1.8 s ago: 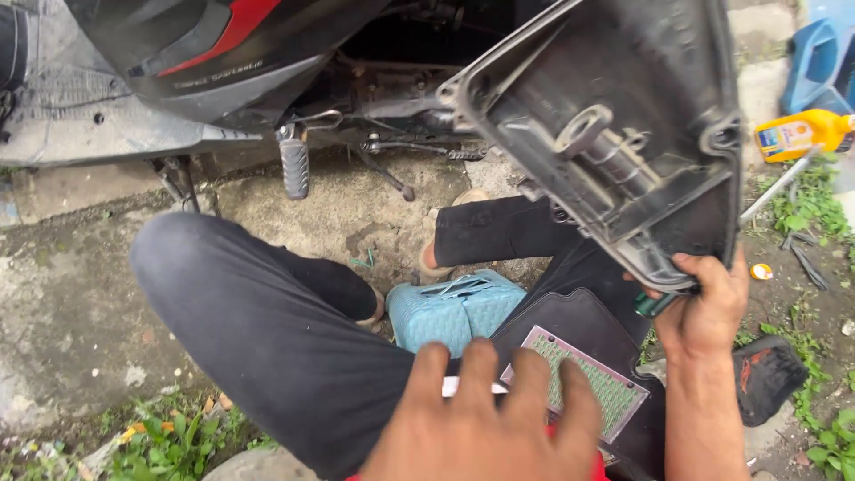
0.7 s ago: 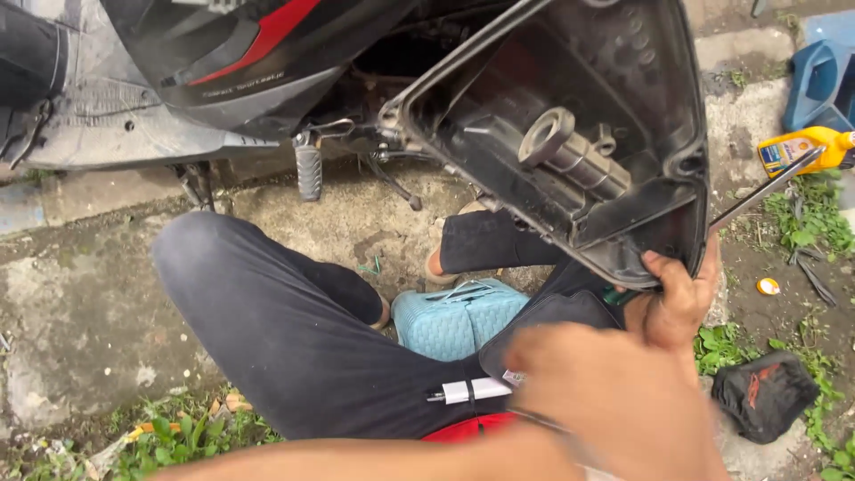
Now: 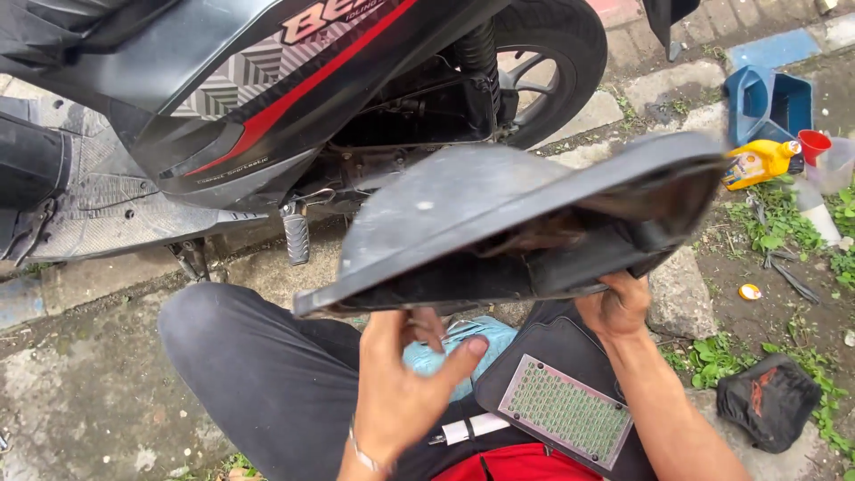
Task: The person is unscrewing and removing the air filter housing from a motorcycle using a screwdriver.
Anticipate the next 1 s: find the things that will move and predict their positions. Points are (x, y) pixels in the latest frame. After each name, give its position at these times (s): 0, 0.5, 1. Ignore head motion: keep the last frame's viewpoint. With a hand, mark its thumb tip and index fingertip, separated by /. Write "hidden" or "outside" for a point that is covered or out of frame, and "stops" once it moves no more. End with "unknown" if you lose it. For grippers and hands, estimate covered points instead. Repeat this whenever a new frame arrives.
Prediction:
black plastic air filter cover: (508, 227) (412, 261) (430, 242)
green-handled screwdriver: (622, 314) (619, 352) (572, 238)
left hand: (485, 350)/(444, 326) (351, 217)/(385, 185) (383, 297)/(399, 276)
right hand: (599, 271)/(605, 219) (553, 334)/(564, 307) (531, 271)/(545, 265)

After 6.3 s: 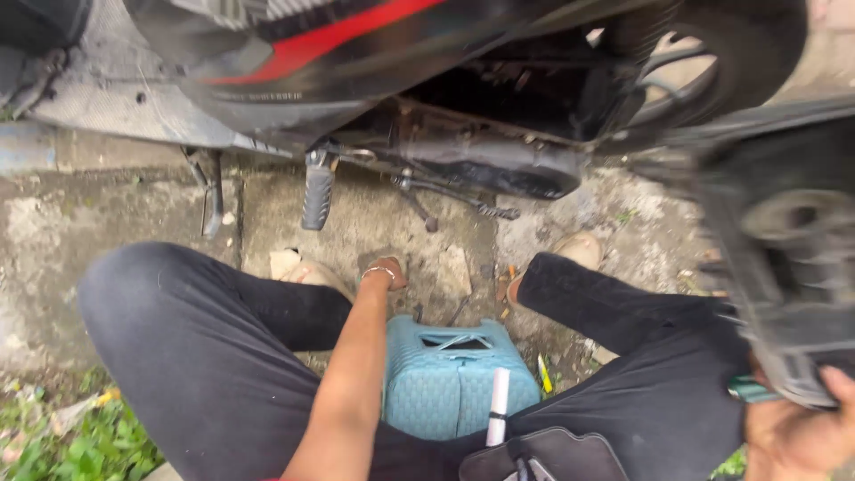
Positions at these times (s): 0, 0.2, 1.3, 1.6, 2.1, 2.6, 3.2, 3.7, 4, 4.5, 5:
black plastic air filter cover: (775, 247) (702, 226) (473, 293) (492, 304) (534, 350) (552, 355) (529, 344) (527, 336) (533, 342) (505, 278) (507, 298)
green-handled screwdriver: (755, 390) (833, 354) outside (611, 352) (576, 424) (514, 411) (538, 391) (546, 367) (540, 373) (770, 333) (696, 261)
left hand: (404, 278)/(395, 275) (426, 234)/(435, 236) (360, 353)/(286, 269) (393, 362)/(329, 282) (419, 390)/(366, 311) (434, 405)/(391, 324) (409, 387)/(370, 311) (412, 385)/(375, 310) (423, 377)/(391, 305) (389, 309)/(373, 253) (446, 297)/(402, 226)
right hand: (833, 369)/(825, 348) (784, 358)/(819, 319) (791, 328)/(774, 314) (574, 383)/(574, 317) (576, 400)/(552, 374) (571, 427)/(564, 403) (588, 419)/(578, 397) (569, 403)/(574, 386) (565, 409)/(566, 389) (723, 323)/(713, 287) (657, 274)/(649, 248)

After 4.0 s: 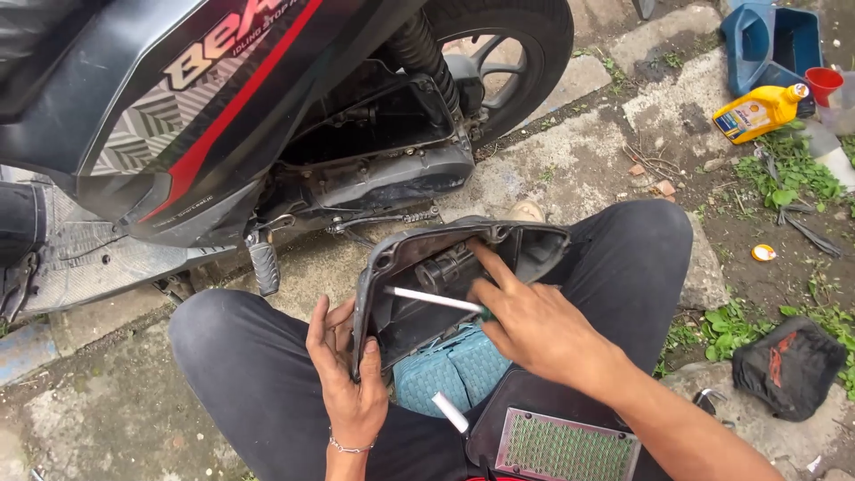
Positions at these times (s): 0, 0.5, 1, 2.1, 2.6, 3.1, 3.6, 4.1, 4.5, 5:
black plastic air filter cover: (441, 283) (413, 251) (421, 265) (425, 257) (410, 240) (427, 236) (457, 242) (324, 240) (250, 303) (253, 344)
green-handled screwdriver: (461, 305) (592, 197) (542, 176) (549, 176) (547, 176) (555, 177) (557, 180) (519, 205) (527, 298) (636, 285)
air filter element with green mesh: (566, 437) (566, 437) (566, 437) (566, 437) (566, 437) (566, 437) (566, 437) (566, 437) (566, 437) (582, 391)
left hand: (369, 343)/(325, 303) (333, 310)/(309, 278) (365, 280)/(318, 248) (390, 234)/(342, 199) (525, 237)/(485, 204) (463, 289)/(454, 265) (417, 271)/(411, 270) (296, 285)/(311, 292) (279, 297)/(300, 294) (278, 310)/(287, 317)
right hand: (491, 322)/(484, 306) (559, 206)/(548, 186) (521, 198)/(511, 184) (527, 198)/(522, 188) (522, 197)/(519, 185) (533, 193)/(528, 183) (552, 173)/(521, 185) (500, 213)/(498, 211) (517, 329)/(525, 318) (613, 323)/(615, 321)

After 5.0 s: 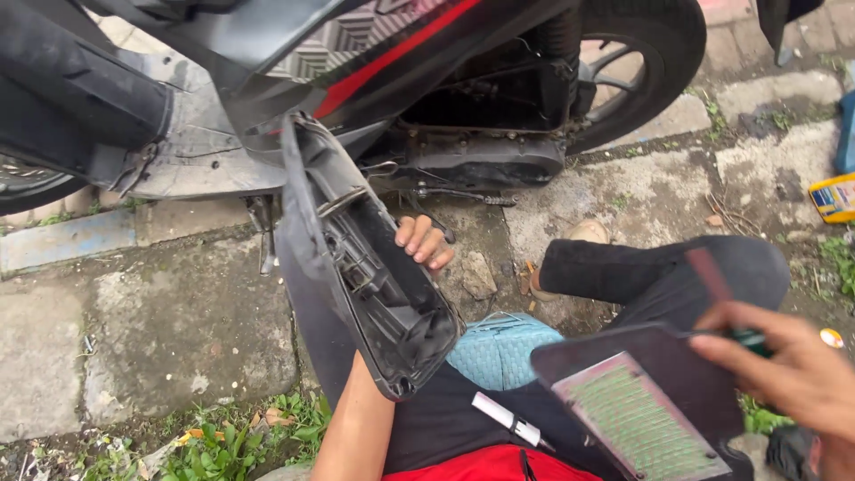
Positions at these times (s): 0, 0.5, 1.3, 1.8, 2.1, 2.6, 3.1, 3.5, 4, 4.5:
black plastic air filter cover: (363, 267) (367, 245) (423, 267) (423, 289) (413, 304) (506, 236) (536, 226) (542, 227) (548, 206) (522, 224)
green-handled screwdriver: (732, 314) (705, 100) (533, 203) (502, 235) (483, 228) (547, 155) (640, 133) (636, 136) (651, 133) (572, 159)
air filter element with green mesh: (639, 408) (530, 205) (489, 259) (491, 278) (468, 296) (522, 249) (542, 226) (546, 227) (550, 206) (510, 220)
left hand: (390, 244)/(397, 252) (398, 242)/(423, 241) (439, 257)/(466, 263) (450, 271)/(473, 279) (475, 277)/(499, 289) (480, 271)/(498, 284) (484, 251)/(486, 226) (513, 277)/(491, 232) (508, 271)/(472, 224) (525, 302)/(469, 248)
right hand: (698, 345)/(699, 345) (637, 155)/(636, 144) (494, 223)/(482, 221) (473, 241)/(464, 231) (459, 242)/(451, 200) (527, 178)/(538, 170) (602, 138)/(598, 138) (601, 141)/(593, 127) (612, 137)/(608, 123) (556, 166)/(555, 153)

